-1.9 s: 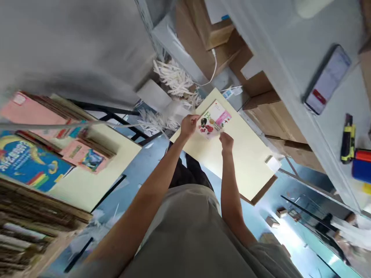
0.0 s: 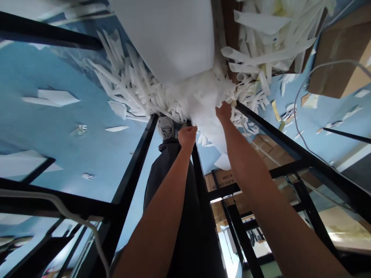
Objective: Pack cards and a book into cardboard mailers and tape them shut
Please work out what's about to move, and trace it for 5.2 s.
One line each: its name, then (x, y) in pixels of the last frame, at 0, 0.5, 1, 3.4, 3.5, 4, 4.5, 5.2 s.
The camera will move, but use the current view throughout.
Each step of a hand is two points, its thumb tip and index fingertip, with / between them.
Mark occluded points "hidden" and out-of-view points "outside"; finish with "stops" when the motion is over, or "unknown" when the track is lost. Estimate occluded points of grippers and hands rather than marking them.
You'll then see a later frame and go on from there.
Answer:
white foam wrapping sheet: (200, 104) (201, 91) (236, 161) hidden hidden hidden hidden hidden
right hand: (216, 107)/(219, 102) (214, 115)/(222, 119) (238, 140)/(252, 143) unknown

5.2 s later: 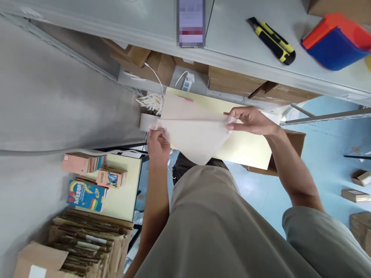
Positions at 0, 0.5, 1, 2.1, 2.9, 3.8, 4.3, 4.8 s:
small white and pink book with fruit cover: (180, 110) (180, 110) (180, 110) (180, 110) (180, 110) (182, 115) (204, 95) (236, 136)
white foam wrapping sheet: (194, 133) (189, 131) (208, 136) (211, 131) (202, 127) (201, 124) (210, 125) (210, 125)
left hand: (163, 127)/(158, 128) (133, 125)/(128, 127) (167, 127)/(151, 122) (190, 127)/(181, 115) (187, 126)/(179, 116) (180, 105)/(177, 102) (203, 98)/(202, 99) (234, 123)/(228, 122)
right hand: (225, 128)/(226, 125) (231, 153)/(227, 148) (249, 132)/(249, 134) (253, 134)/(252, 135) (224, 135)/(235, 132) (182, 128)/(185, 136) (182, 127)/(184, 135) unknown

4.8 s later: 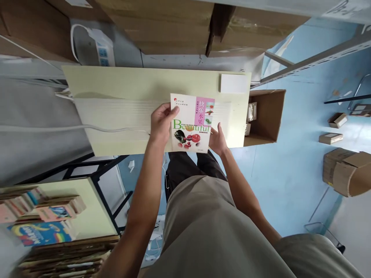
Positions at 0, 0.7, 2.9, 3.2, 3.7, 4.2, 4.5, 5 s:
small white and pink book with fruit cover: (192, 124) (196, 120) (194, 116) (190, 117) (176, 116) (169, 121) (163, 123) (163, 122)
white foam wrapping sheet: (145, 116) (157, 120) (141, 119) (135, 122) (125, 124) (123, 126) stops
left hand: (179, 106)/(176, 105) (184, 110)/(184, 107) (209, 130)/(199, 119) (202, 133)/(198, 117) (179, 133)/(179, 130) (171, 138)/(174, 142) (154, 135)/(150, 125) (154, 124)/(160, 117)

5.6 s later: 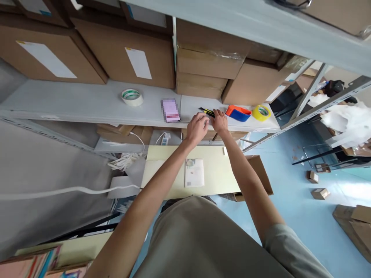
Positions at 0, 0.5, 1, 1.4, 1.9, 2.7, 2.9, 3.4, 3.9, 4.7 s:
yellow and black utility knife: (208, 113) (204, 138) (198, 174) (188, 167) (187, 167) (188, 176) (188, 180) (188, 186) (188, 195) (218, 133)
left hand: (206, 122)/(209, 122) (187, 160)/(191, 156) (187, 177)/(187, 169) (185, 172)/(185, 163) (184, 172)/(185, 162) (185, 172)/(185, 162) (186, 172)/(185, 162) (186, 173)/(185, 162) (187, 174)/(185, 162) (209, 137)/(211, 136)
right hand: (213, 117)/(213, 110) (206, 144)/(206, 135) (197, 180)/(199, 175) (187, 170)/(189, 165) (187, 171)/(189, 164) (188, 180)/(189, 173) (188, 184)/(189, 175) (188, 190)/(189, 182) (191, 198)/(189, 192) (217, 139)/(219, 133)

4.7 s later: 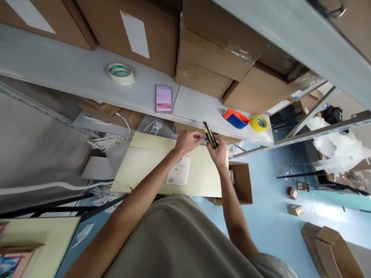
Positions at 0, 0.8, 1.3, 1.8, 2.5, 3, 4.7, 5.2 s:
small white and pink book with fruit cover: (179, 170) (179, 170) (181, 170) (190, 169) (201, 164) (204, 170) (173, 169) (143, 154)
yellow and black utility knife: (210, 136) (211, 112) stops
left hand: (200, 139)/(202, 138) (169, 167)/(171, 162) (173, 178)/(174, 172) (184, 168)/(177, 163) (200, 167)/(198, 166) (204, 177)/(205, 164) (167, 173)/(170, 170) (130, 158)/(138, 153)
right hand: (208, 142)/(211, 137) (193, 157)/(195, 154) (185, 172)/(188, 173) (194, 172)/(195, 169) (208, 169)/(211, 164) (208, 164)/(204, 171) (181, 167)/(184, 162) (150, 157)/(153, 157)

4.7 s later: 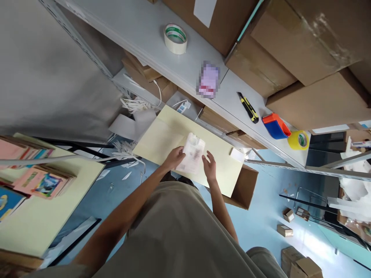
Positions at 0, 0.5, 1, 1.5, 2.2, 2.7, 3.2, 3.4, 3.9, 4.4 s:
small white and pink book with fruit cover: (192, 154) (168, 129) (170, 125) (170, 128) stops
left hand: (185, 155)/(188, 154) (156, 130)/(163, 127) (162, 126)/(163, 120) (124, 142)/(131, 135) outside outside outside unknown
right hand: (201, 155)/(203, 151) (174, 135)/(175, 135) unknown

